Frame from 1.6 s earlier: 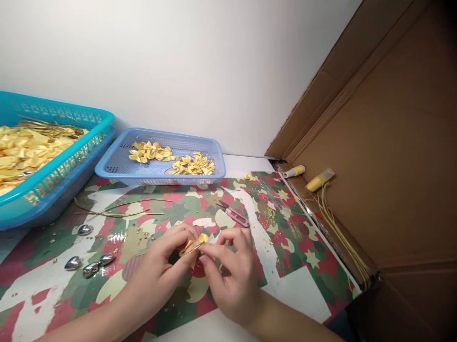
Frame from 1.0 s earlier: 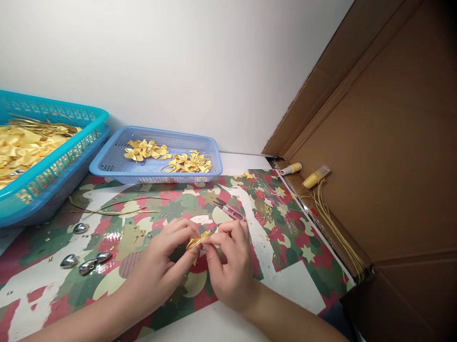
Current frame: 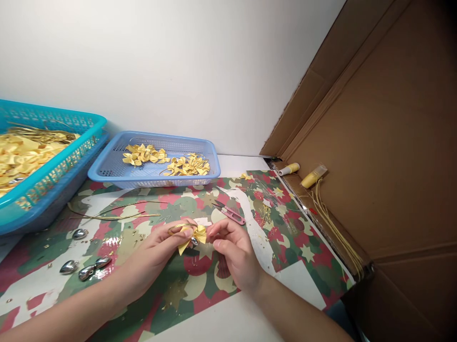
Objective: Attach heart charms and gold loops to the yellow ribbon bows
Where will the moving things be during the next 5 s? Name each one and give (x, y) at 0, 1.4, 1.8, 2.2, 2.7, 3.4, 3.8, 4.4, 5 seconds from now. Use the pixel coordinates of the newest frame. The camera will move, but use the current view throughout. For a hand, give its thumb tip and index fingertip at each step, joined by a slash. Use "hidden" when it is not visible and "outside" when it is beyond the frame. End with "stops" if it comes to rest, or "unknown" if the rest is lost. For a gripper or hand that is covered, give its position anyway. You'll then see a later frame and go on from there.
left hand: (195, 231)/(195, 237) (198, 230)/(196, 247) (195, 234)/(195, 250) (196, 225)/(195, 238) (196, 225)/(194, 242) (198, 230)/(186, 251) (198, 230)/(188, 251) (197, 232)/(186, 249) (200, 237)/(202, 241)
right hand: (214, 245)/(211, 238) (200, 240)/(205, 239) (200, 241)/(200, 246) (198, 250)/(203, 248) (188, 257)/(191, 263) (229, 243)/(214, 260) (227, 224)/(226, 211) (222, 226)/(221, 228) (210, 247)/(202, 250)

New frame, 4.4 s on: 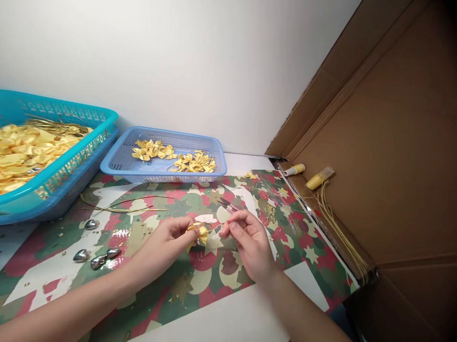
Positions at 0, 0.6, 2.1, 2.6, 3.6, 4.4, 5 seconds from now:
yellow ribbon bow with gold loop: (199, 233) (203, 239) (206, 236) stops
left hand: (204, 228)/(193, 244) (207, 232)/(208, 237) (212, 233)/(214, 229) (207, 230)/(210, 222) (201, 236)/(199, 233) (200, 223)/(194, 219) (204, 226)/(198, 223)
right hand: (230, 222)/(228, 225) (217, 243)/(210, 245) (218, 245)/(211, 255) (214, 243)/(209, 251) stops

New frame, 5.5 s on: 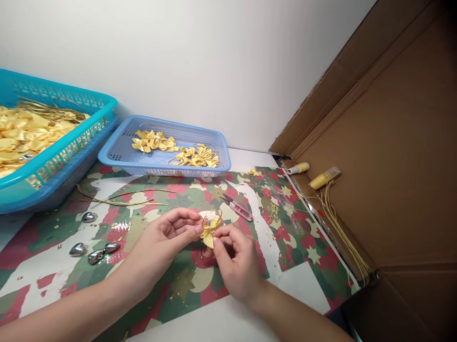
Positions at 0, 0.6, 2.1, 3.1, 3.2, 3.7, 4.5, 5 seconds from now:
left hand: (207, 222)/(199, 219) (205, 233)/(209, 235) (207, 227)/(204, 228) (200, 238)/(198, 232) (199, 239)/(198, 233) (216, 235)/(208, 242) (211, 231)/(210, 236) (201, 234)/(205, 237)
right hand: (213, 241)/(212, 246) (208, 242)/(205, 249) (208, 243)/(209, 248) (209, 243)/(208, 248) (209, 242)/(208, 248) (209, 236)/(207, 244) (208, 232)/(206, 237) (212, 236)/(209, 238)

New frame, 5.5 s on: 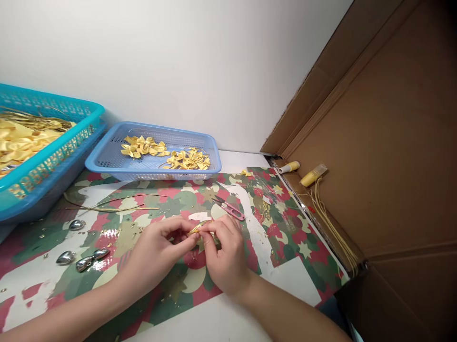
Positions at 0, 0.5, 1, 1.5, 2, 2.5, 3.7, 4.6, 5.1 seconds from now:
yellow ribbon bow with gold loop: (198, 231) (198, 234) (197, 227) (192, 217) (191, 217) (191, 217) (191, 217) (194, 223) (195, 230)
left hand: (198, 233)/(194, 245) (199, 230)/(193, 243) (199, 226)/(193, 236) (190, 219)/(189, 226) (191, 217)/(189, 224) (187, 219)/(186, 223) (189, 220)/(186, 225) (198, 224)/(193, 232) (198, 229)/(195, 238)
right hand: (208, 229)/(200, 235) (207, 228)/(200, 236) (227, 212)/(226, 208) (216, 223)/(214, 225) (217, 226)/(215, 232) (213, 232)/(212, 231) (215, 233)/(210, 241) (205, 233)/(193, 218) (205, 223)/(198, 227)

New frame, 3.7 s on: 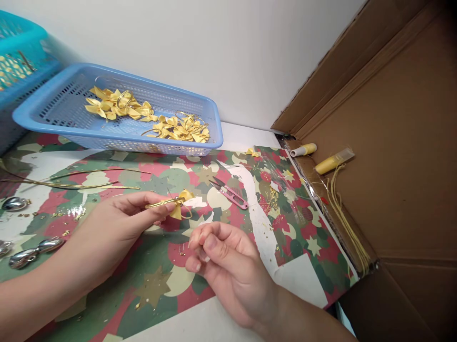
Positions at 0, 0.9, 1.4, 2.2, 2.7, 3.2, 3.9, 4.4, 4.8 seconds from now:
yellow ribbon bow with gold loop: (179, 202) (180, 213) (181, 223) (181, 221) (182, 222) (189, 250) (187, 218) (182, 223) (189, 228)
left hand: (176, 206)/(174, 211) (185, 214)/(179, 223) (185, 220)/(182, 231) (185, 215)/(180, 229) (182, 217)/(177, 228) (177, 231)/(164, 231) (180, 208)/(190, 207) (189, 216)/(194, 212) (195, 225)/(188, 231)
right hand: (205, 238)/(198, 246) (194, 227)/(178, 208) (195, 215)/(183, 221) (205, 214)/(204, 215) (217, 217)/(217, 225) (191, 214)/(204, 189) (192, 197)/(210, 184) (190, 209)/(207, 196) (190, 207)/(196, 187)

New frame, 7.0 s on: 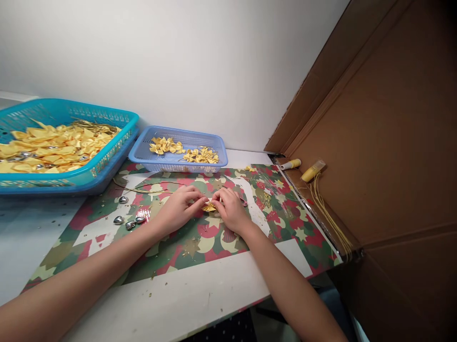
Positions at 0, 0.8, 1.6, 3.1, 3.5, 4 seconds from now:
left hand: (208, 198)/(204, 209) (209, 198)/(208, 202) (209, 202)/(207, 205) (205, 203)/(200, 210) (204, 200)/(200, 208) (209, 186)/(206, 193)
right hand: (213, 200)/(213, 205) (213, 200)/(213, 205) (211, 200)/(212, 205) (210, 200)/(212, 206) (209, 201)/(211, 207) (228, 195)/(232, 194)

